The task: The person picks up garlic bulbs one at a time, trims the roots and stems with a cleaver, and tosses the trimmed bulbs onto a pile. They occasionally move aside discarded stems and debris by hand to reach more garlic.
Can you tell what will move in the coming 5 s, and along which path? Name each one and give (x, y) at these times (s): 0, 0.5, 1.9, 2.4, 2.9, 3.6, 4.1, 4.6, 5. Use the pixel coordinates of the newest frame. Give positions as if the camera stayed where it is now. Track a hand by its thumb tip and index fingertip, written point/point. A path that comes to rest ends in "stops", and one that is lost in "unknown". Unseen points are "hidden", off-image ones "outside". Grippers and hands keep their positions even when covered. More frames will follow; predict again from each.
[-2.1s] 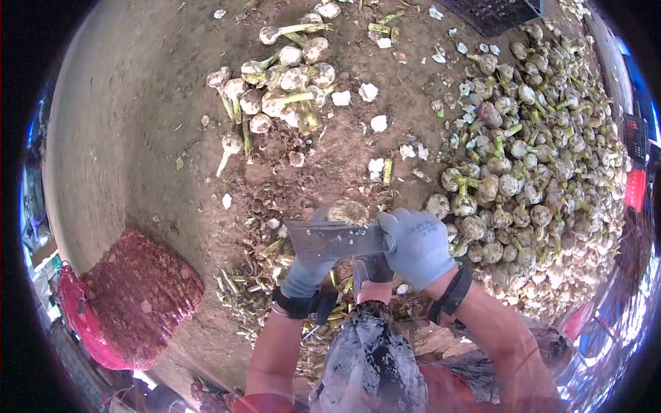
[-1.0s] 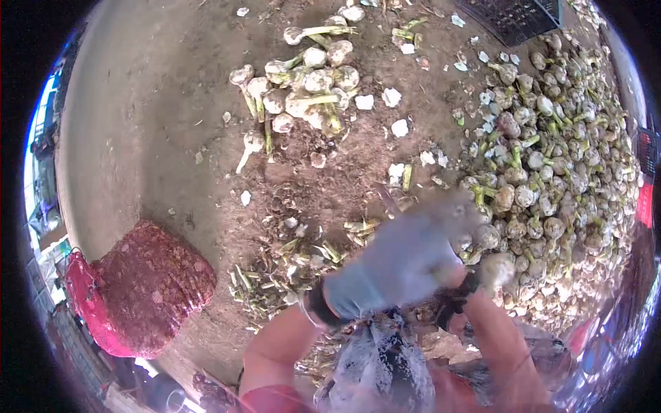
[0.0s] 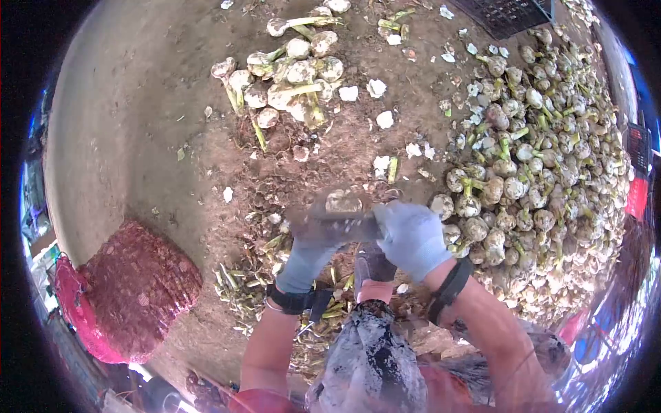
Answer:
steel cleaver: (339, 227) (372, 219) (420, 162) (430, 150) (422, 151) (347, 237) (335, 243) (405, 184) (347, 201)
garlic bulb: (343, 202) (342, 224) hidden hidden hidden hidden hidden hidden hidden
garlic bulb: (268, 118) (268, 118) (278, 133) (368, 193) (350, 202) (352, 214) (348, 216) (358, 252) (354, 247)
left hand: (356, 232)/(344, 193) (351, 251)/(336, 206) (289, 186)/(286, 179) (344, 235)/(342, 208) (364, 230)/(348, 186) (357, 251)/(340, 210) (356, 250)/(333, 206) (374, 267)/(361, 219) (359, 252)/(371, 233)
right hand: (382, 228)/(381, 217) (399, 221)/(395, 214) (393, 211)/(392, 200) (390, 197)/(385, 187) (380, 203)/(376, 190) (397, 239)/(393, 226) (392, 242)/(385, 229) (419, 219)/(422, 211) (385, 227)/(386, 215)

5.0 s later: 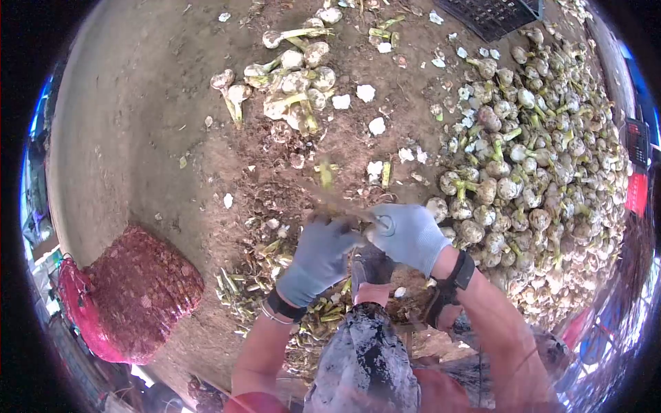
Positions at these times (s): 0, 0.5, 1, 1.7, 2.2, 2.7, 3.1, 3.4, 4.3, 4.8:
steel cleaver: (339, 204) (359, 192) (365, 210) (403, 174) (406, 157) (369, 209) (315, 249) (326, 251) (416, 179) (371, 225)
garlic bulb: (342, 247) (335, 241) (437, 236) hidden hidden hidden hidden hidden hidden hidden
garlic bulb: (276, 106) (276, 106) (276, 106) (297, 171) (346, 226) (334, 220) (335, 219) (339, 226) (367, 235) (336, 225)
left hand: (351, 253)/(362, 234) (332, 235)/(337, 245) (422, 231)/(426, 196) (280, 182)/(281, 176) (357, 244)/(353, 214) (340, 232)/(333, 206) (333, 252)/(323, 217) (329, 254)/(328, 220) (355, 234)/(358, 207) (365, 232)/(366, 213)
right hand: (375, 229)/(377, 217) (372, 241)/(373, 232) (369, 258)/(369, 252) (376, 216)/(373, 214) (368, 213)/(359, 202) (370, 233)/(370, 212) (378, 253)/(369, 233) (387, 241)/(382, 229) (387, 228)/(376, 216) (380, 240)/(377, 231)

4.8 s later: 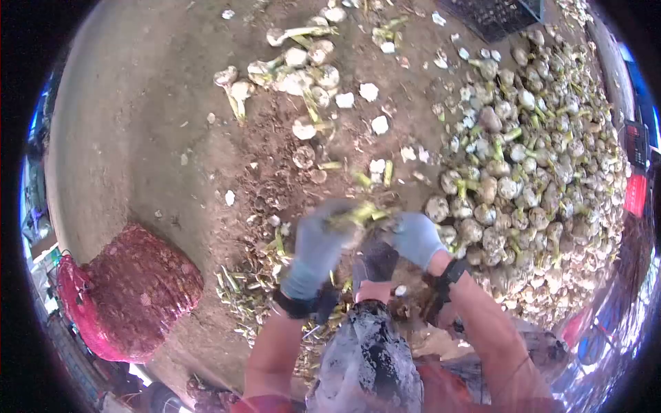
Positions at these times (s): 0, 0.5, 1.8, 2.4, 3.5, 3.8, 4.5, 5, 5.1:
steel cleaver: (374, 223) (427, 183) (446, 154) (370, 190) (372, 200) (403, 173) (417, 190) (340, 205) (336, 212)
garlic bulb: (304, 129) (304, 129) (327, 140) (343, 201) (352, 212) (337, 233) hidden hidden hidden
garlic bulb: hidden hidden hidden (319, 147) (319, 147) (319, 147) (332, 168) (342, 184) (343, 187)
left hand: (369, 229)/(370, 210) (318, 171)/(315, 153) (332, 155)/(321, 124) (357, 228)/(342, 190) (362, 241)/(346, 196) (332, 204)/(345, 210) (367, 163)/(359, 125) (348, 216)/(333, 178) (349, 221)/(336, 180)
right hand: (382, 238)/(379, 229) (406, 226)/(408, 219) (412, 195)/(410, 191) (372, 217)/(374, 195) (405, 219)/(408, 208) (396, 226)/(398, 215) (397, 232)/(400, 228) (385, 214)/(385, 206) (388, 216)/(386, 207)

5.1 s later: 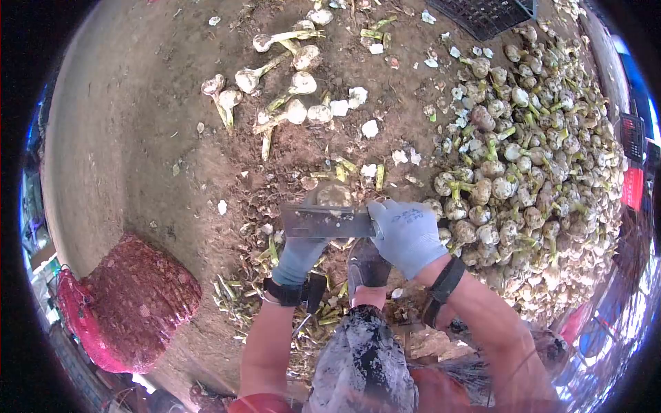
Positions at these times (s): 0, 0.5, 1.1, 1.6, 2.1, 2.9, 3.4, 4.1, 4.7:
steel cleaver: (326, 221) (335, 232) (345, 217) (400, 192) (396, 148) (327, 237) (338, 202) (405, 168) (313, 226)
garlic bulb: (333, 196) (341, 208) (332, 221) hidden hidden hidden hidden hidden hidden
garlic bulb: (295, 112) (295, 112) (295, 112) (320, 154) (347, 202) (336, 209) (333, 217) hidden hidden
garlic bulb: (264, 119) (264, 119) (264, 119) (264, 119) (264, 119) (264, 119) (264, 119) (256, 140) (323, 196)
left hand: (340, 230)/(326, 188) (345, 243)/(335, 198) (346, 246)/(357, 238) (303, 126)/(297, 91) (354, 220)/(338, 183) (342, 237)/(331, 197) (351, 241)/(360, 226) (272, 155)/(249, 139) (336, 231)/(315, 191)
right hand: (379, 224)/(377, 214) (383, 230)/(376, 217) (379, 239)/(382, 228) (394, 233)/(402, 230) (362, 201)/(361, 189) (383, 233)/(375, 215) (379, 225)/(380, 212) (382, 216)/(383, 209) (368, 224)/(362, 209)

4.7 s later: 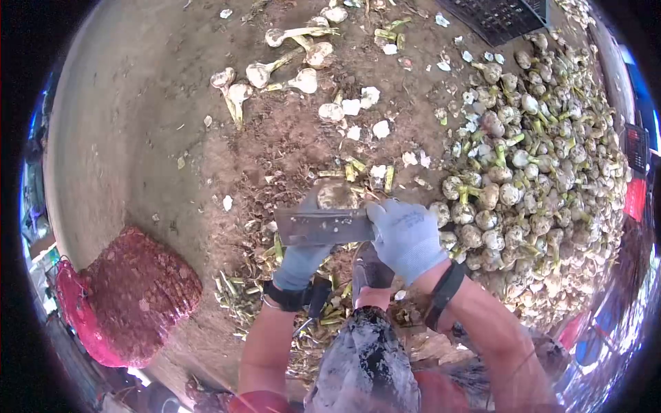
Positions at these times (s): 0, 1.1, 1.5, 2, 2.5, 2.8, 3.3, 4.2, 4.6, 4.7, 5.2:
steel cleaver: (323, 226) (387, 213) (461, 177) (404, 154) (418, 156) (359, 221) (344, 235) (366, 218) (379, 203) (388, 194) (440, 135)
garlic bulb: (306, 81) (306, 81) (306, 81) (306, 81) (306, 81) (306, 81) (306, 81) (306, 81) (306, 81) (306, 81) (350, 148)
garlic bulb: (336, 196) (441, 244) hidden hidden hidden hidden hidden hidden hidden hidden hidden
garlic bulb: (330, 113) (330, 113) (339, 122) (364, 196) (378, 211) (356, 208) (358, 208) (349, 214) (456, 252) (507, 263) hidden
left hand: (346, 231)/(326, 190) (426, 259)/(451, 245) (346, 134)/(335, 113) (383, 220)/(370, 182) (385, 233)/(375, 194) (376, 232)/(361, 193) (361, 234)/(346, 200) (351, 236)/(370, 226) (430, 234)/(459, 196) (405, 160)/(408, 106) (365, 166)/(341, 136)
right hand: (379, 225)/(373, 211) (393, 238)/(397, 232) (435, 213)/(438, 204) (387, 207)/(385, 200) (396, 210)/(393, 195) (401, 235)/(400, 208) (398, 237)/(393, 217) (388, 239)/(390, 220) (398, 237)/(396, 233) (399, 237)/(405, 226) (404, 181)/(401, 172)

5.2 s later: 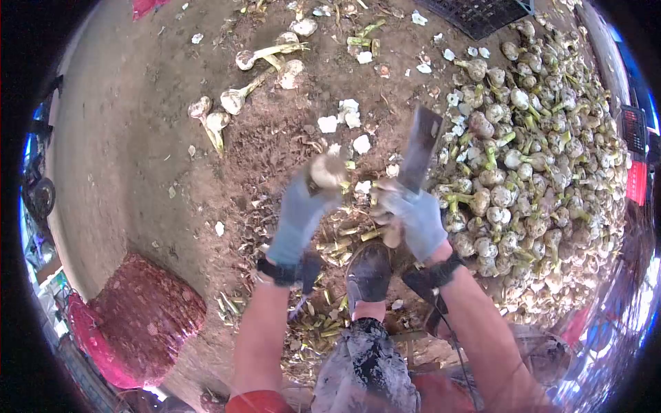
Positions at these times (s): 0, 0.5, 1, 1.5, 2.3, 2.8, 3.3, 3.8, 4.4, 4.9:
steel cleaver: (419, 150) (318, 232) (323, 247) (335, 247) (374, 209) (429, 181) (421, 173) (401, 147) (364, 169) (340, 251)
garlic bulb: (327, 170) (333, 208) (339, 220) (342, 229) hidden hidden hidden hidden hidden hidden
garlic bulb: (232, 100) (232, 100) (232, 100) (232, 100) (232, 100) (250, 112) (303, 105) stops
pinkish garlic bulb: (199, 107) (199, 107) (199, 107) (199, 107) (199, 107) (233, 109) (267, 112) (347, 209) (350, 227) (347, 224)
garlic bulb: (216, 121) (216, 121) (216, 121) (216, 121) (216, 121) (254, 150) (297, 182) (300, 192) stops
left hand: (343, 190)/(319, 159) (348, 244)/(323, 203) (348, 254)/(328, 210) (352, 262)/(336, 223) (434, 292)/(459, 251) (251, 121)/(245, 108) (265, 134)/(246, 115) (338, 226)/(330, 204) (364, 252)/(335, 207) (352, 257)/(335, 220)
right hand: (383, 202)/(381, 192) (371, 236)/(364, 214) (374, 239)/(369, 228) (371, 249)/(366, 237) (399, 240)/(404, 234) (418, 225)/(422, 218) (404, 218)/(411, 206) (363, 205)/(363, 188) (360, 233)/(364, 221) (389, 254)/(384, 242)

